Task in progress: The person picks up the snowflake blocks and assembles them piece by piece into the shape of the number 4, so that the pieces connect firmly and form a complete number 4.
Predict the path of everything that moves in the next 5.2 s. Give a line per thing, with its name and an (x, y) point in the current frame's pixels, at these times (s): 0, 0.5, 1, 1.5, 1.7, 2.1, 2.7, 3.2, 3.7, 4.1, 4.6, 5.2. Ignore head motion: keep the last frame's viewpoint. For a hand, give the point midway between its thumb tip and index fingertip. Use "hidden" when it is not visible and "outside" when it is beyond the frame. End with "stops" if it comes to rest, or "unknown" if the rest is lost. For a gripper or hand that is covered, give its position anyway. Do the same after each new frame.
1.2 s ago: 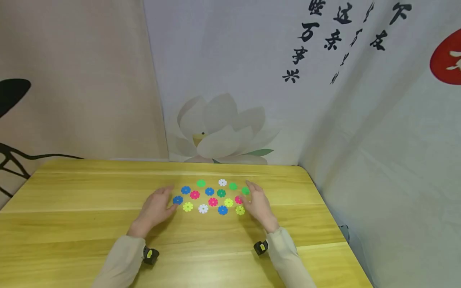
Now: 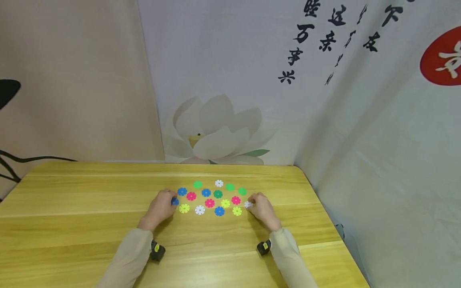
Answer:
blue snowflake block: (174, 202) (172, 203) (171, 204) (178, 202) (183, 202) (192, 204) (199, 206) (199, 207) (199, 208) (199, 210) (195, 201) (190, 197)
white snowflake block: (248, 205) (248, 205) (249, 206) (242, 203) (236, 203) (223, 205) (209, 208) (208, 210) (207, 212) (206, 212) (203, 202) (200, 198)
left hand: (172, 201) (171, 204) (168, 201) (172, 202) (177, 202) (187, 204) (194, 206) (194, 207) (194, 210) (196, 210) (191, 203) (187, 199)
right hand: (244, 205) (244, 206) (246, 205) (238, 205) (234, 204) (222, 207) (208, 210) (207, 212) (206, 213) (205, 211) (215, 199) (231, 202)

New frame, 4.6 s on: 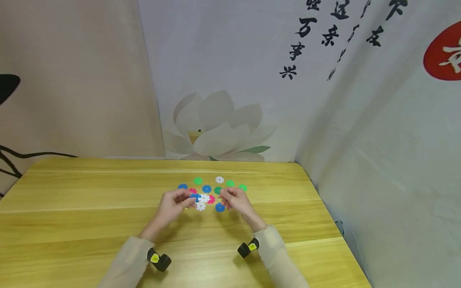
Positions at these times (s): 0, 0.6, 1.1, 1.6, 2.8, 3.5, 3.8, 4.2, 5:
yellow snowflake block: (237, 207) (237, 207) (237, 207) (237, 209) (235, 207) (221, 196) (215, 195) (213, 195) (209, 195)
right hand: (216, 196) (231, 199) (233, 207) (233, 209) (232, 206) (220, 196) (215, 195) (212, 196) (209, 197)

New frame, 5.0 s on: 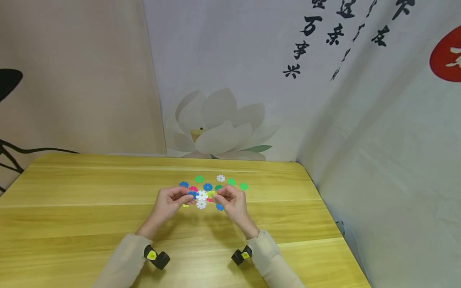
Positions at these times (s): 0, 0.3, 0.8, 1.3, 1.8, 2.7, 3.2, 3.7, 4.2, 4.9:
blue snowflake block: (193, 195) (194, 196) (193, 196) (195, 188) (192, 187) (185, 185) (179, 183) (178, 182) (177, 181) (176, 179)
white snowflake block: (202, 195) (202, 197) (202, 196) (204, 188) (202, 187) (195, 185) (189, 183) stops
yellow snowflake block: (211, 194) (211, 195) (211, 194) (213, 188) (211, 187) (205, 185) (199, 184) stops
left hand: (189, 196) (190, 197) (191, 197) (192, 189) (193, 191) (198, 187) (193, 186) stops
right hand: (211, 196) (211, 197) (211, 195) (212, 190) (210, 187) (205, 186) (228, 178) (239, 179) (239, 186) (241, 185)

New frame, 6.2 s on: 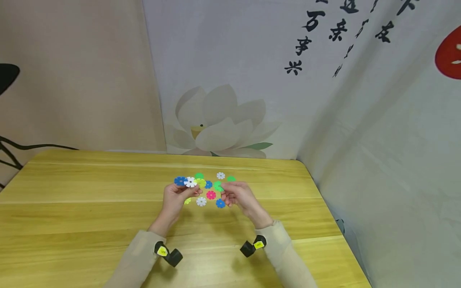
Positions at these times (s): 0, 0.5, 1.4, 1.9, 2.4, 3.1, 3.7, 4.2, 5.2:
light green snowflake block: (218, 186) (210, 187) (204, 182) (201, 181) (202, 181) (202, 183) stops
pink snowflake block: (238, 194) (238, 194) (238, 194) (238, 194) (237, 193) (237, 193) (238, 192) (230, 186) (215, 184)
right hand: (217, 189) (210, 189) (217, 183) (231, 186) (233, 190) (234, 194) (236, 191) (228, 187) (213, 185)

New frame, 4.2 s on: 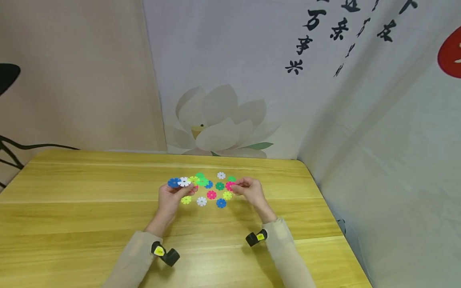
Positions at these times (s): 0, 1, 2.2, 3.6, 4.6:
blue snowflake block: (174, 183) (176, 184) (171, 180) (166, 179) (165, 179)
pink snowflake block: (230, 186) (215, 184) (211, 185) (206, 177) (204, 177)
right hand: (229, 187) (213, 185) (209, 185) (215, 196) (218, 208)

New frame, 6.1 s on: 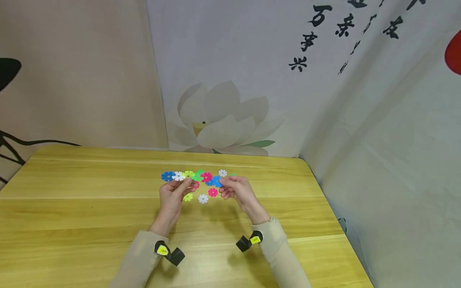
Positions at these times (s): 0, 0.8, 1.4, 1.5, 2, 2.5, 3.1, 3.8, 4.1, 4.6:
blue snowflake block: (168, 176) (169, 177) (168, 180) (167, 181) (164, 179) (165, 179) (154, 174) (150, 175) stops
white snowflake block: (178, 176) (180, 178) (179, 180) (179, 181) (175, 181) (175, 182) (165, 176) (161, 176) stops
yellow snowflake block: (189, 174) (190, 178) (189, 180) (188, 182) (185, 183) (185, 185) (176, 177) (172, 176) stops
light green snowflake block: (197, 177) (199, 180) (198, 184) (197, 184) (194, 185) (193, 188) (184, 179) (181, 177) stops
pink snowflake block: (207, 177) (208, 181) (207, 184) (207, 184) (204, 187) (203, 191) (194, 181) (191, 178) stops
blue snowflake block: (218, 182) (218, 185) (217, 187) (216, 187) (213, 191) (211, 195) (203, 183) (200, 179) stops
left hand: (187, 179) (189, 182) (192, 186) (193, 187) (196, 190) (195, 194) (188, 184) (184, 181) stops
right hand: (215, 182) (216, 184) (215, 186) (215, 186) (211, 191) (208, 193) (217, 179) (229, 174) (228, 176) (231, 180)

